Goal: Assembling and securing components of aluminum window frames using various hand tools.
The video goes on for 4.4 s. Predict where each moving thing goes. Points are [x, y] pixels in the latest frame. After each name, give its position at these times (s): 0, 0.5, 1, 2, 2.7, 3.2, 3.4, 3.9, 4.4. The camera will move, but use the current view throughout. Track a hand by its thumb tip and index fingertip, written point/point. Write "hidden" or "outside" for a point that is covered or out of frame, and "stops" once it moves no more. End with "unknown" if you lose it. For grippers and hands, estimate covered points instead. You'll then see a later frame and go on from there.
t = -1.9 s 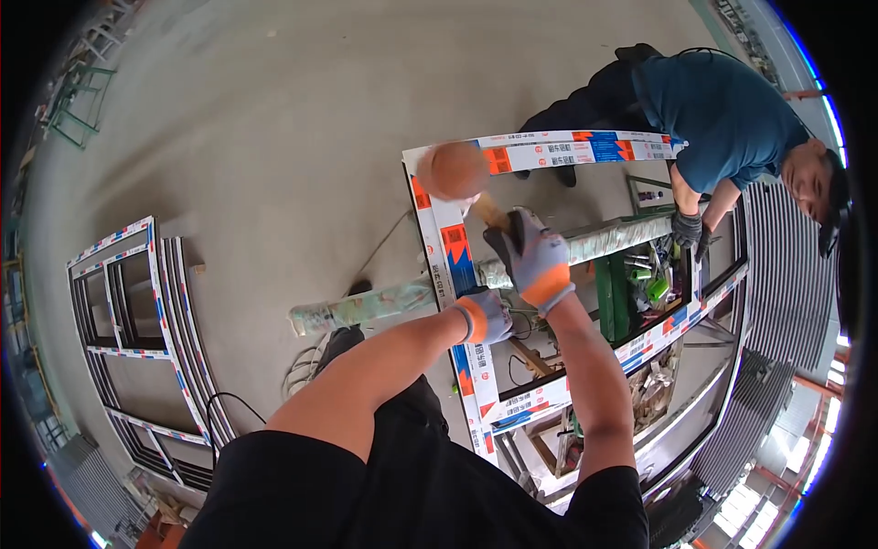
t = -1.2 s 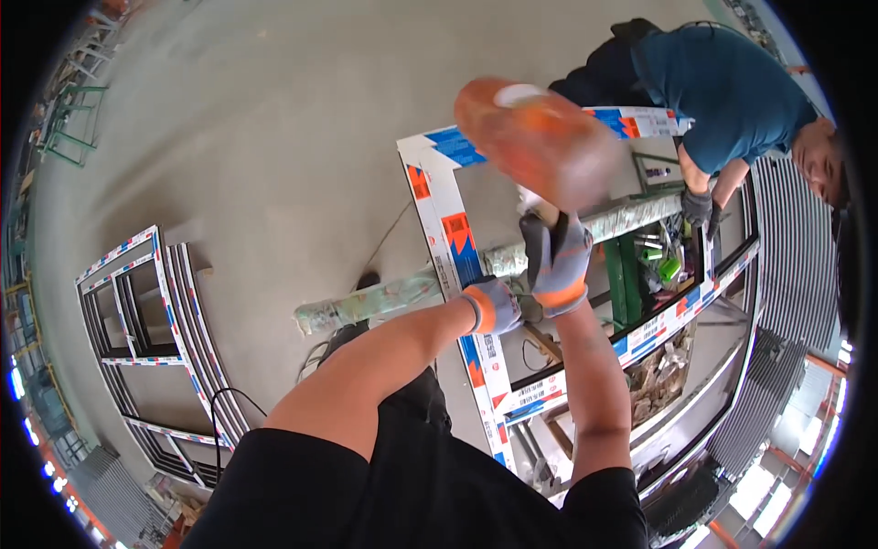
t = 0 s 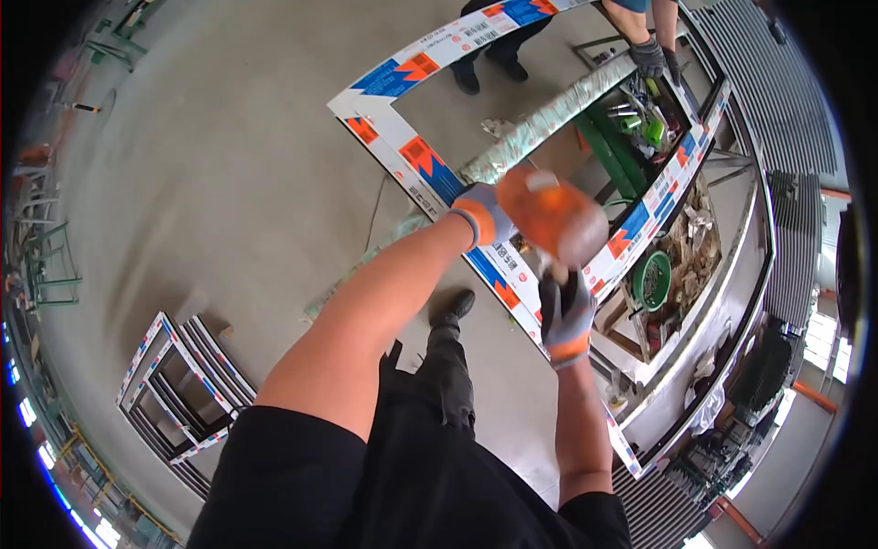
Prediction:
orange mallet with wooden handle: [553, 228] [475, 194] [476, 201] [579, 250] [520, 285] [540, 307] [528, 298] [557, 320] [555, 315]
left hand: [519, 217]/[512, 205] [454, 128]/[438, 125] [451, 130]/[436, 128] [463, 143]/[447, 140] [490, 178]/[478, 169] [511, 200]/[494, 191] [515, 200]/[500, 190] [516, 197]/[502, 188] [515, 193]/[499, 183]
right hand: [542, 276]/[549, 267] [488, 240]/[499, 239] [481, 249]/[496, 250] [534, 274]/[529, 275] [508, 329]/[520, 331] [533, 350]/[542, 349] [517, 337]/[527, 344] [537, 355]/[543, 360] [540, 357]/[548, 358]

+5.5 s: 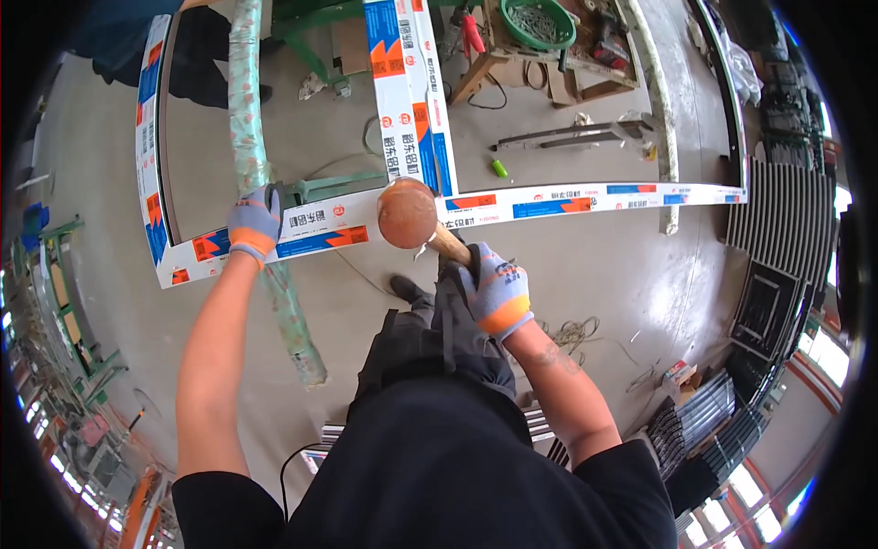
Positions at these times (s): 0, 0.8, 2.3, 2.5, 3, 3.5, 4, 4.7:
orange mallet with wooden handle: [417, 222] [426, 203] [567, 128] [565, 128] [567, 126] [567, 122] [492, 46] hidden
left hand: [271, 190]/[264, 193] [275, 193]/[267, 193] [311, 232]/[302, 194] [308, 233]/[298, 194] [317, 228]/[302, 196] [319, 225]/[301, 196] [304, 174]/[291, 161] [300, 167]/[287, 160]
right hand: [457, 267]/[473, 257] [455, 253]/[473, 254] [536, 175]/[551, 187] [537, 174]/[552, 182] [537, 170]/[552, 180] [545, 174]/[555, 185] [507, 102]/[524, 109] unknown

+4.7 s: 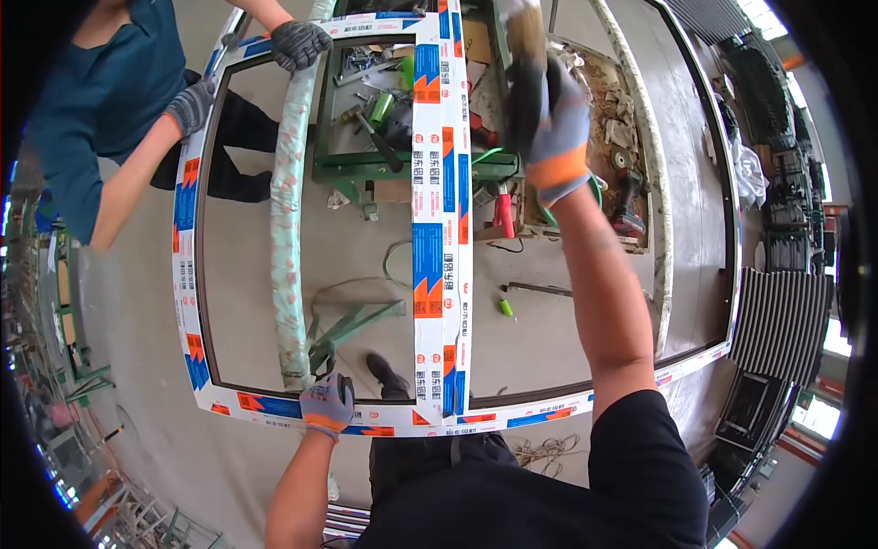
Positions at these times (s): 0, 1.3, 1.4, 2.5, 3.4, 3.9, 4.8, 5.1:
orange mallet with wooden handle: [521, 21] [631, 342] [455, 325] [444, 430] [349, 463] [143, 461] [570, 358] [612, 295]
left hand: [346, 387]/[334, 374] [340, 391]/[329, 380] [347, 392]/[337, 379] [345, 389]/[335, 377] [346, 416]/[341, 402] [347, 408]/[337, 397] [347, 391]/[336, 377] [341, 388]/[330, 374]
right hand: [508, 86]/[506, 96] [521, 372]/[516, 360] [485, 351]/[495, 346] [470, 446]/[486, 439] [389, 480]/[400, 475] [198, 460]/[192, 437] [548, 389]/[548, 398] [590, 320]/[593, 324]

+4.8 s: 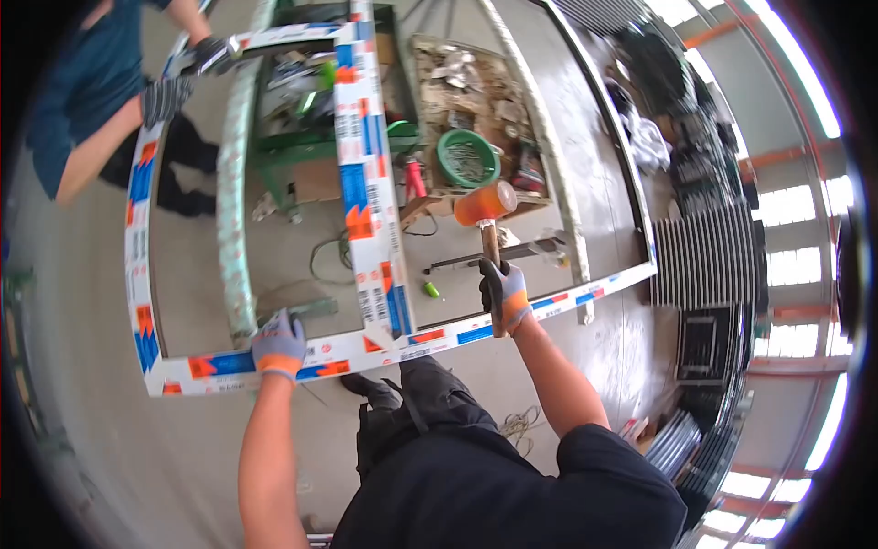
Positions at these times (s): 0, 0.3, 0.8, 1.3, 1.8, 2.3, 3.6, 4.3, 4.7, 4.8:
orange mallet with wooden handle: [487, 213] [509, 209] [502, 137] [501, 139] [501, 139] [501, 139] [501, 139] [501, 139] [501, 139] hidden
green and red cordless drill: [528, 170] [528, 170] [528, 170] [528, 170] [528, 170] [528, 170] [501, 169] [536, 281] [482, 412] [479, 417]
long metal drill bit: hidden hidden hidden hidden hidden [494, 201] [455, 267] [393, 396] [386, 461] [378, 475]
left hand: [293, 323]/[281, 314] [287, 322]/[274, 312] [298, 309]/[291, 302] [310, 285]/[304, 290] [303, 293]/[294, 291] [489, 214]/[485, 201] [457, 263]/[448, 259] [401, 382]/[396, 384] [374, 459]/[378, 455] [370, 475]/[373, 467]
right hand: [480, 260]/[484, 272] [505, 232]/[509, 236] [509, 151]/[515, 154] [480, 140]/[478, 140] [490, 145]/[491, 146] [503, 194]/[499, 196] [518, 167]/[529, 156] [529, 294]/[523, 277] [474, 454]/[457, 441] [465, 462]/[450, 453]

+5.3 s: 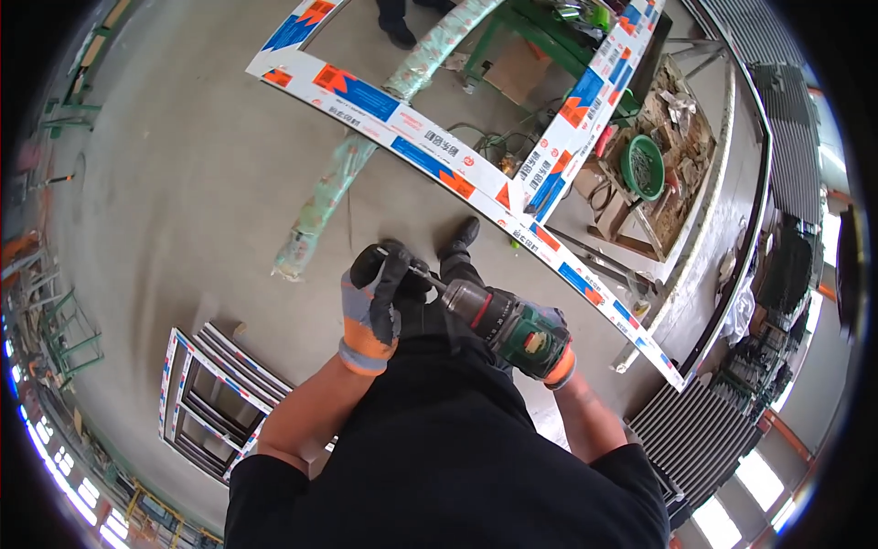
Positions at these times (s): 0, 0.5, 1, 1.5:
green and red cordless drill: [510, 329] [537, 306] [629, 274] [652, 244]
long metal drill bit: [409, 266] [471, 225] [613, 197] [635, 176]
left hand: [401, 267]/[407, 245] [481, 228]/[479, 232] [472, 117]/[468, 106] [475, 119]/[474, 110]
right hand: [493, 347]/[490, 314] [525, 310]/[529, 278] [625, 266]/[619, 270] [654, 237]/[645, 235]

